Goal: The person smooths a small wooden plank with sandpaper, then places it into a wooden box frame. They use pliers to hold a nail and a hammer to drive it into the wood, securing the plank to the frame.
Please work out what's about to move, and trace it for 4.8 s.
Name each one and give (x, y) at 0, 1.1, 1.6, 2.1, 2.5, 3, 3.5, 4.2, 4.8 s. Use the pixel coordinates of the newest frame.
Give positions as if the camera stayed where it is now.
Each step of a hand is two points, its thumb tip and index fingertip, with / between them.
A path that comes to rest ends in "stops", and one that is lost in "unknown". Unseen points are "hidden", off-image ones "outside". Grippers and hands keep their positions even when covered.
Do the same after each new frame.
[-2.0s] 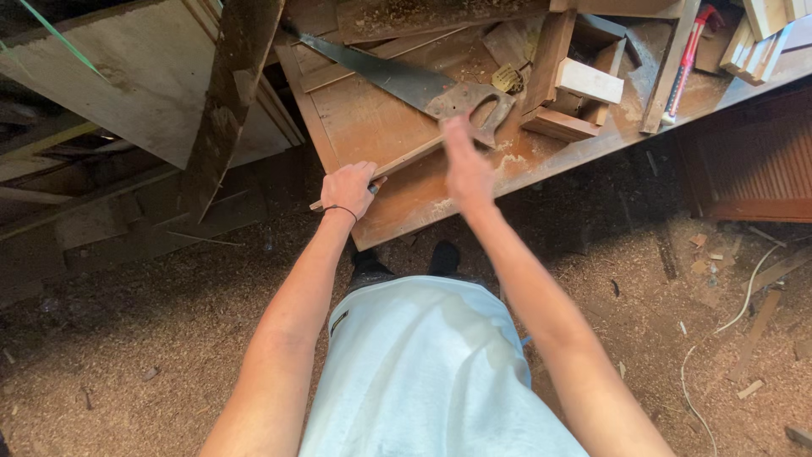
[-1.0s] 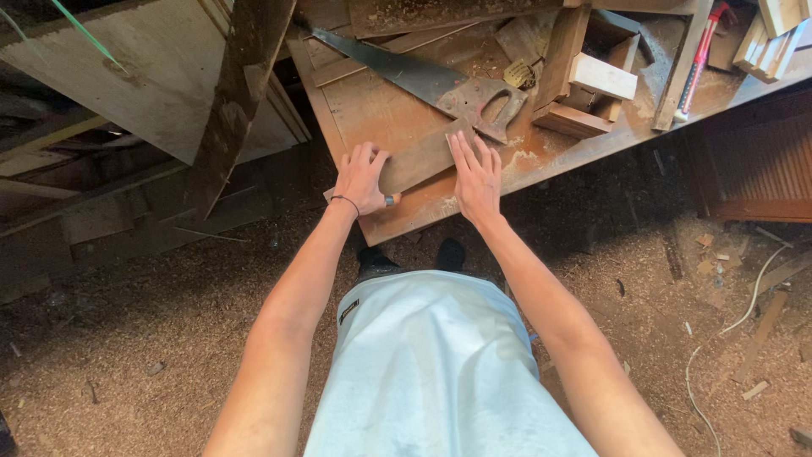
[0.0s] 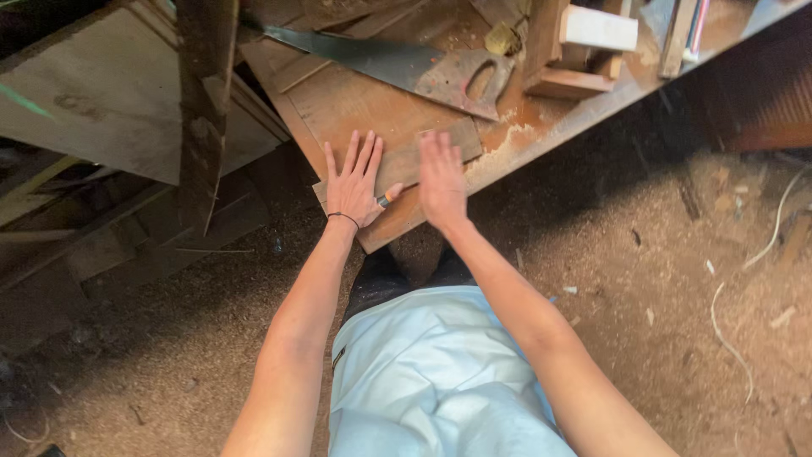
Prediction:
small reddish-brown sandpaper piece: (430, 143) (443, 154) (471, 137) (430, 153) (418, 161) (413, 168) (476, 137) (426, 164) (412, 168)
left hand: (399, 187)/(380, 143) (388, 164)/(389, 135) (387, 165)/(390, 135) (388, 164)/(390, 134) (387, 163)/(387, 135) (380, 170)/(384, 134) (382, 162)/(385, 137) (380, 165)/(384, 137) (379, 170)/(384, 138)
right hand: (430, 168)/(426, 137) (415, 194)/(432, 148) (427, 173)/(459, 130) (407, 185)/(432, 142) (399, 193)/(426, 145) (394, 201)/(412, 154) (424, 179)/(454, 136) (404, 202)/(421, 155) (398, 201)/(419, 155)

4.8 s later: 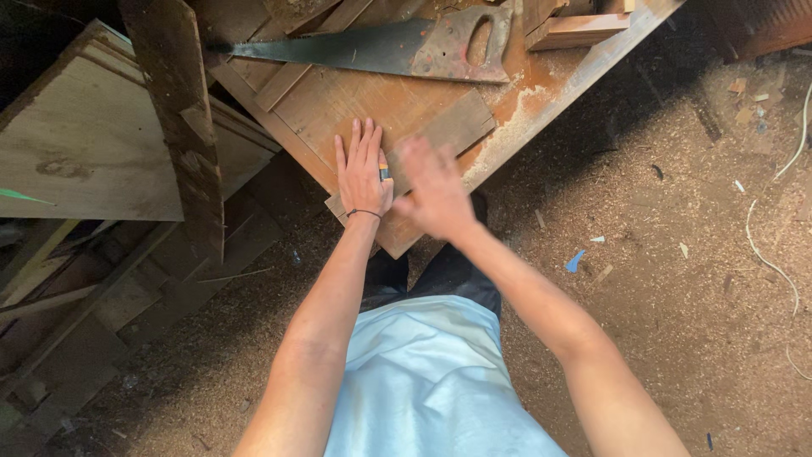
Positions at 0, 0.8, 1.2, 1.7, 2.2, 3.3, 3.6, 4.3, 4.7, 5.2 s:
small reddish-brown sandpaper piece: (412, 154) (475, 116) (475, 120) (450, 129) (406, 155) (400, 154) (359, 180) (355, 174) (353, 180) (362, 199)
left hand: (379, 163)/(377, 127) (366, 220)/(328, 183) (373, 217)/(336, 181) (375, 214)/(337, 176) (373, 212)/(336, 175) stops
right hand: (405, 191)/(417, 138) (441, 153)/(467, 109) (431, 153)/(454, 109) (413, 160)/(440, 115) (385, 200)/(399, 151) (373, 195)/(383, 145) (355, 221)/(356, 171) (349, 227)/(352, 178) (347, 231)/(349, 180) (352, 239)/(349, 191)

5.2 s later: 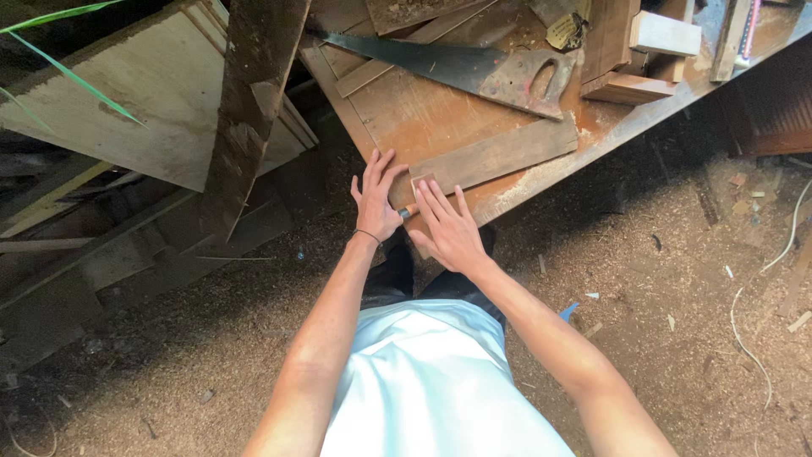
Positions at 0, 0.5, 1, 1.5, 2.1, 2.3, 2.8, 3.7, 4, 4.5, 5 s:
small reddish-brown sandpaper piece: (426, 190) (423, 178) (425, 178) (427, 186) (424, 171) (427, 180) (423, 162) (434, 185) (442, 181) (457, 187) (456, 163)
left hand: (422, 207)/(406, 169) (424, 209)/(407, 171) (425, 207)/(409, 169) (426, 210)/(410, 170) (416, 210)/(409, 169) (418, 210)/(408, 170) (411, 210)/(409, 169) (424, 210)/(408, 168) (428, 211)/(411, 167) (432, 212)/(413, 166) (440, 207)/(431, 165)
right hand: (407, 225)/(416, 180) (410, 222)/(419, 178) (409, 223)/(419, 176) (408, 220)/(420, 174) (407, 217)/(419, 171) (409, 215)/(420, 170) (407, 212)/(420, 167) (412, 214)/(424, 168) (420, 217)/(436, 172) (435, 221)/(449, 176) (435, 206)/(449, 161)

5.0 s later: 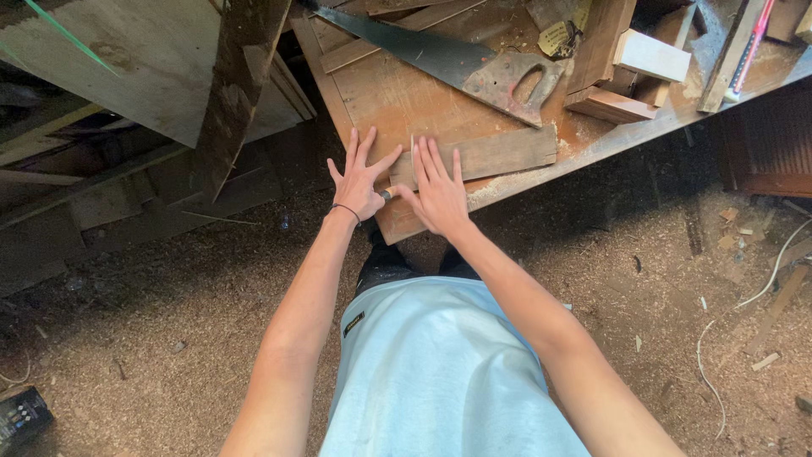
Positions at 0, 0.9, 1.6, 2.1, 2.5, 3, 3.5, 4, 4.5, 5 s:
small wooden plank with one white face: (466, 159) (474, 155) (472, 155) (468, 147) (471, 148) (456, 147) (444, 163) stops
small reddish-brown sandpaper piece: (425, 152) (439, 146) (446, 141) (453, 155) (457, 142) (442, 159) (435, 168) (438, 147) (459, 168) (482, 133)
left hand: (405, 195)/(401, 151) (408, 193)/(403, 151) (407, 192)/(404, 149) (425, 167)/(424, 125) (431, 169)/(426, 134) (422, 143)/(409, 131) (414, 159)/(411, 134) (414, 162)/(415, 138) (413, 169)/(416, 144) (411, 163)/(416, 145)
right hand: (399, 193)/(419, 149) (420, 195)/(435, 150) (427, 187)/(445, 143) (432, 194)/(448, 148) (431, 184)/(450, 138) (418, 203)/(434, 158) (416, 204)/(428, 162) (427, 197)/(435, 152) (441, 194)/(451, 149) (458, 174)/(478, 134)

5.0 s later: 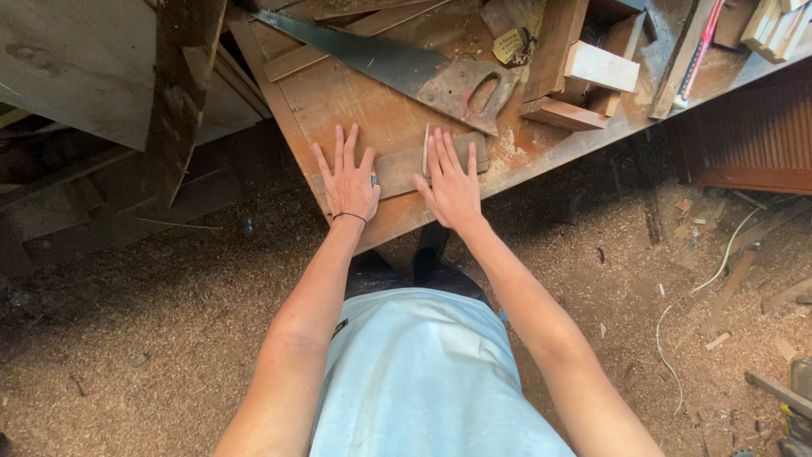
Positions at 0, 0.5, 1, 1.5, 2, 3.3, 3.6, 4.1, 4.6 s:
small wooden plank with one white face: (402, 170) (405, 179) (412, 177) (408, 177) (418, 179) (383, 190) stops
small reddish-brown sandpaper piece: (438, 145) (457, 172) (475, 166) (483, 155) (491, 177) (459, 155) (464, 162) (454, 167) (444, 173)
left hand: (370, 176)/(373, 158) (390, 165)/(374, 155) (398, 169)/(378, 163) (396, 169)/(379, 163) (411, 202)/(393, 164) (416, 176)/(409, 161) (413, 174)/(408, 160) (410, 171)/(407, 159) (403, 178)/(408, 157)
right hand: (416, 188)/(434, 146) (431, 205)/(453, 163) (449, 195)/(472, 156) (453, 192)/(480, 154) (487, 200)/(494, 171) (446, 195)/(456, 166) (453, 198)/(463, 169) (441, 199)/(450, 169) (433, 197)/(439, 166)

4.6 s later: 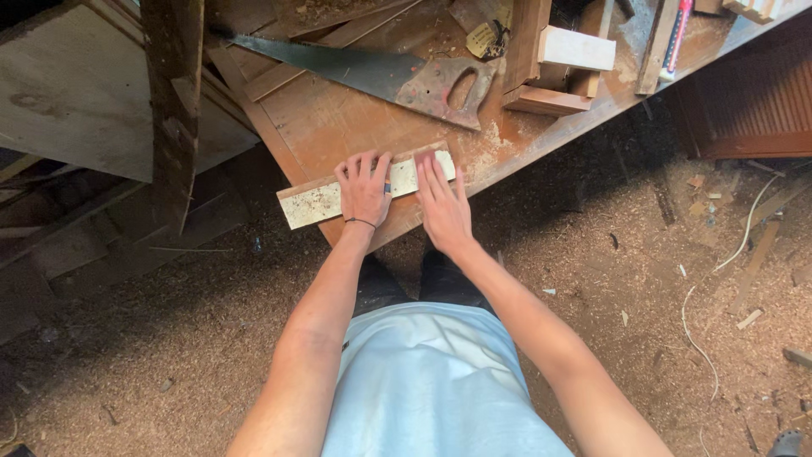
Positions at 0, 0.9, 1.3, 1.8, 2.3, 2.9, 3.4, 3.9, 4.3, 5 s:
small wooden plank with one white face: (367, 185) (366, 184) (366, 185) (371, 181) (389, 170) (386, 170) stops
small reddish-brown sandpaper piece: (426, 166) (402, 183) (399, 183) (391, 155) (402, 172) (392, 161) (385, 166) (376, 159) (377, 181) (369, 181)
left hand: (386, 175)/(388, 154) (380, 181)/(381, 156) (378, 181)/(377, 155) (370, 172)/(372, 149) (363, 198)/(333, 163) stops
right hand: (417, 191)/(420, 160) (398, 200)/(397, 168) (393, 203)/(394, 171) (391, 195)/(390, 162) (395, 188)/(395, 156) (388, 190)/(386, 159) (383, 189)/(379, 158) (376, 195)/(373, 163) (372, 197)/(368, 166) (363, 201)/(360, 169)

